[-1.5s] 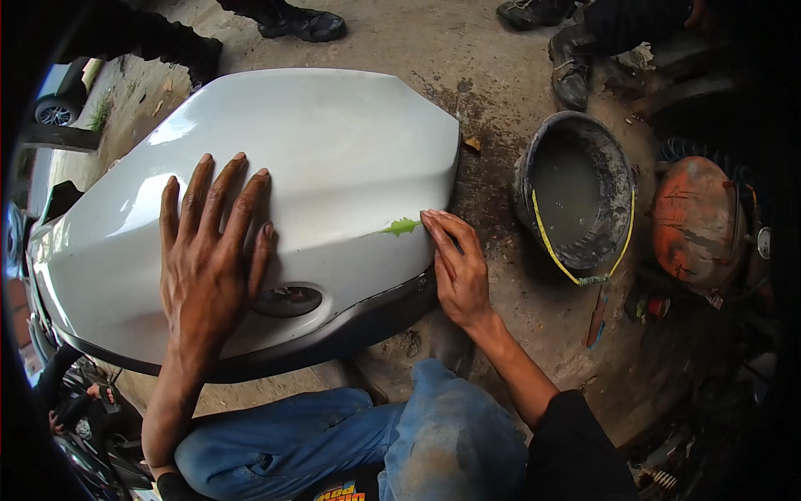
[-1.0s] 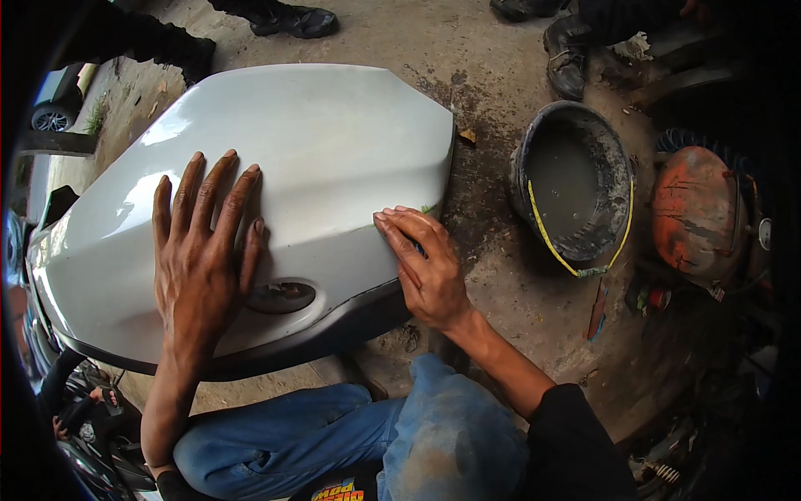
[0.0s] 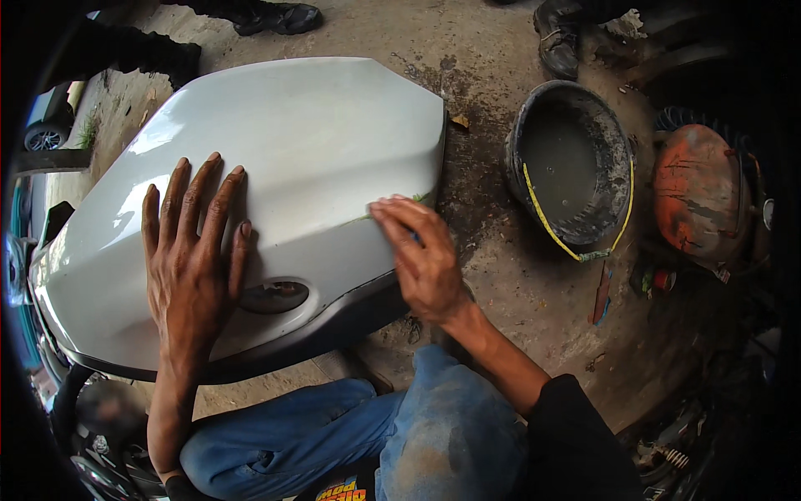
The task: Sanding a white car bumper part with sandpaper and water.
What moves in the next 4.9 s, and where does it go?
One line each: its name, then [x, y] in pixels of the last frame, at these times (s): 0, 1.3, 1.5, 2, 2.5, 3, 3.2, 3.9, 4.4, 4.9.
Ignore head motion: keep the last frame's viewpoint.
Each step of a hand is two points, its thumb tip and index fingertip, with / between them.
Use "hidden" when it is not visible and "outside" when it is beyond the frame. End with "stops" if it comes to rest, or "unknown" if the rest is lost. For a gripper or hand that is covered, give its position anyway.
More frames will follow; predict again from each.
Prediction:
blue and red sanding block with sandpaper: [408, 232] [421, 227] [398, 236] [436, 225] [399, 237] [425, 230] [425, 229] [439, 217] [419, 227] [444, 213]
right hand: [402, 245]/[381, 204] [410, 241]/[389, 199] [396, 248]/[375, 203] [413, 240]/[397, 198] [395, 247]/[374, 204] [404, 241]/[390, 200] [408, 235]/[392, 199] [425, 235]/[409, 195] [415, 233]/[401, 197] [429, 230]/[417, 189]

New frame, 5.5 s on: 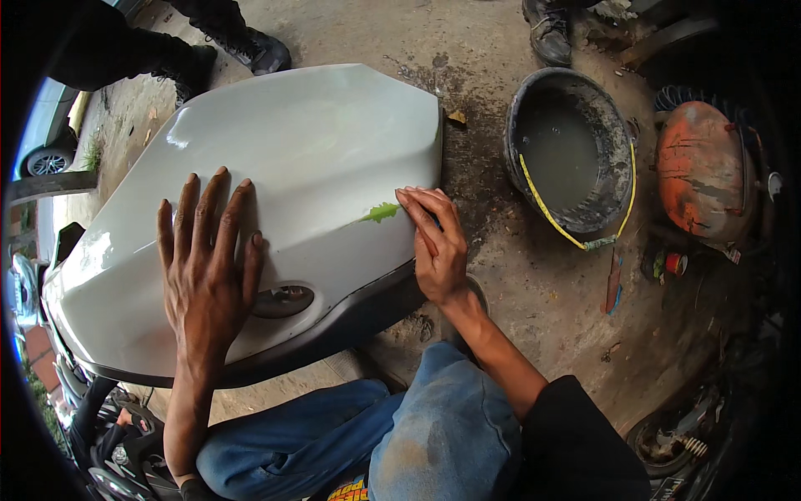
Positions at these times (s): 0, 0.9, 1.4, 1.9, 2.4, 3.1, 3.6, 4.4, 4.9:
blue and red sanding block with sandpaper: [427, 217] [427, 218] [414, 228] [421, 236] [398, 245] [410, 239] [396, 230] [391, 224] [382, 215]
right hand: [416, 233]/[396, 194] [403, 230]/[385, 198] [404, 242]/[381, 202] [401, 248]/[396, 209] [382, 255]/[375, 222] [384, 255]/[378, 220] [377, 258]/[369, 222] [375, 258]/[364, 218] [368, 254]/[360, 209]

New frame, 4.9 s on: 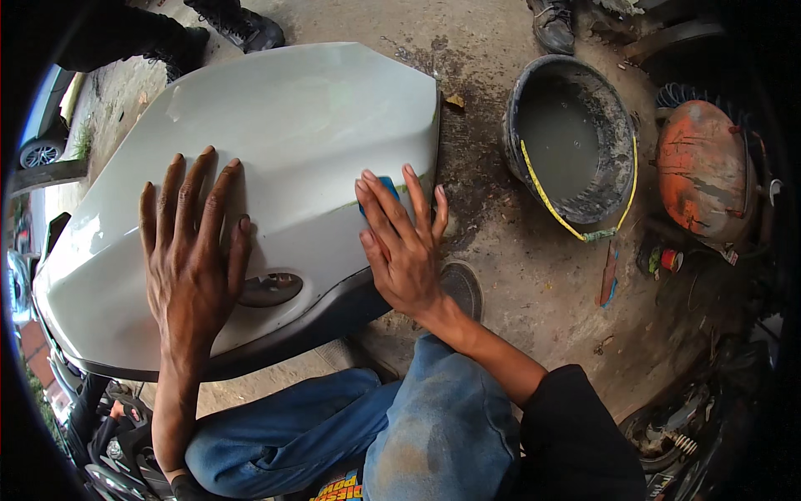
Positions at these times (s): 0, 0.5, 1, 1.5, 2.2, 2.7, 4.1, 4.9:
blue and red sanding block with sandpaper: [382, 198] [396, 215] [385, 200] [380, 212] [390, 225] [409, 230] [404, 194] [423, 223]
right hand: [366, 239]/[359, 192] [373, 250]/[369, 204] [369, 242]/[363, 193] [370, 245]/[360, 199] [377, 240]/[371, 195] [394, 233]/[388, 191] [397, 217]/[396, 172] [408, 221]/[406, 180]

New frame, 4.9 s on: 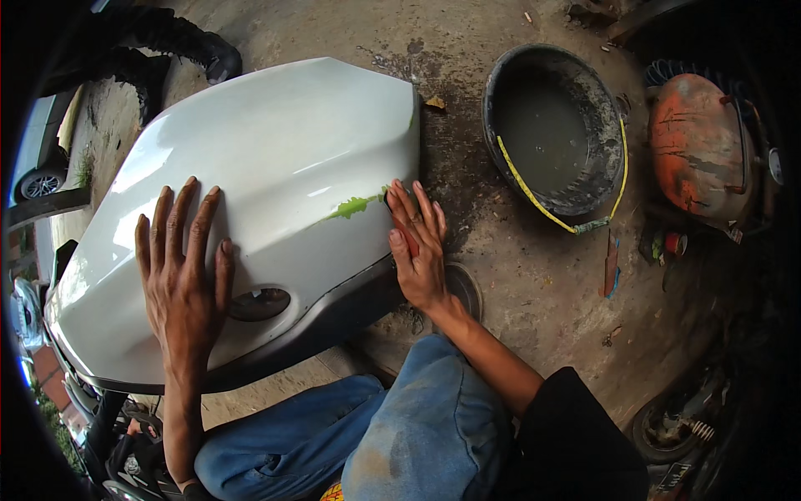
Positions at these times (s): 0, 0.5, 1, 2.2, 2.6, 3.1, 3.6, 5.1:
blue and red sanding block with sandpaper: [405, 229] [406, 221] [407, 212] [416, 207] [412, 213] [400, 206] [396, 234] [329, 243]

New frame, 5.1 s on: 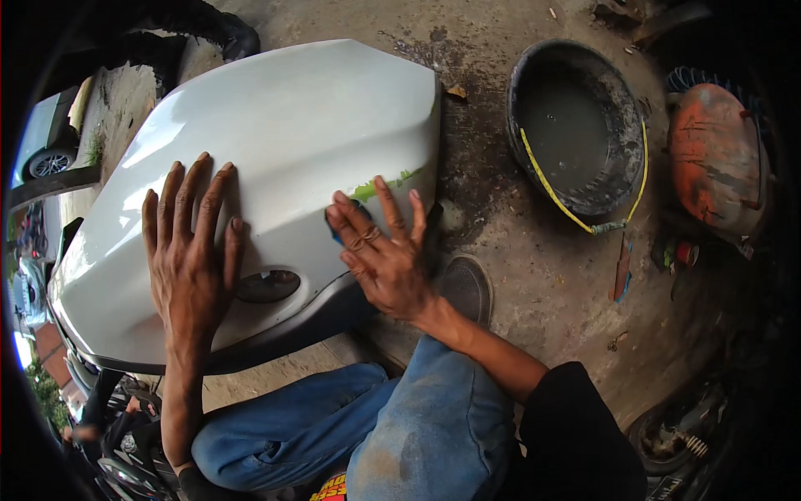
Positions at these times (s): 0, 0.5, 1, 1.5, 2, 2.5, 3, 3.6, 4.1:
blue and red sanding block with sandpaper: [343, 228] [409, 219] [411, 216] [369, 222] [433, 201] [419, 215] [422, 206] [410, 189] [432, 207]
right hand: [354, 245]/[341, 202] [377, 239]/[366, 197] [395, 229]/[392, 188] [381, 238]/[371, 197] [416, 210]/[412, 171] [408, 210]/[400, 172] [406, 202]/[394, 171] [410, 206]/[400, 176] [425, 202]/[415, 176]

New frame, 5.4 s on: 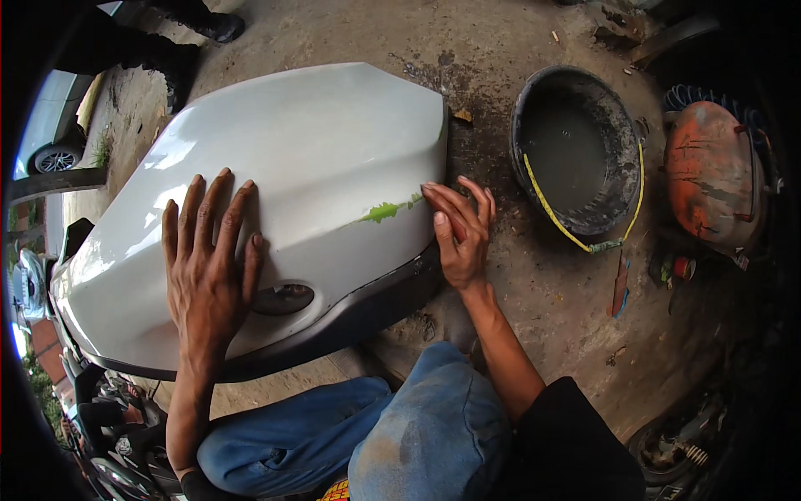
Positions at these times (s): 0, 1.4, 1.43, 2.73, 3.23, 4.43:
blue and red sanding block with sandpaper: [449, 218] [404, 235] [406, 235] [439, 151] hidden hidden
right hand: [434, 218]/[421, 195] [411, 227]/[397, 200] [409, 229]/[395, 201] [426, 157]/[434, 136] [426, 150]/[433, 136] [429, 147]/[435, 130]

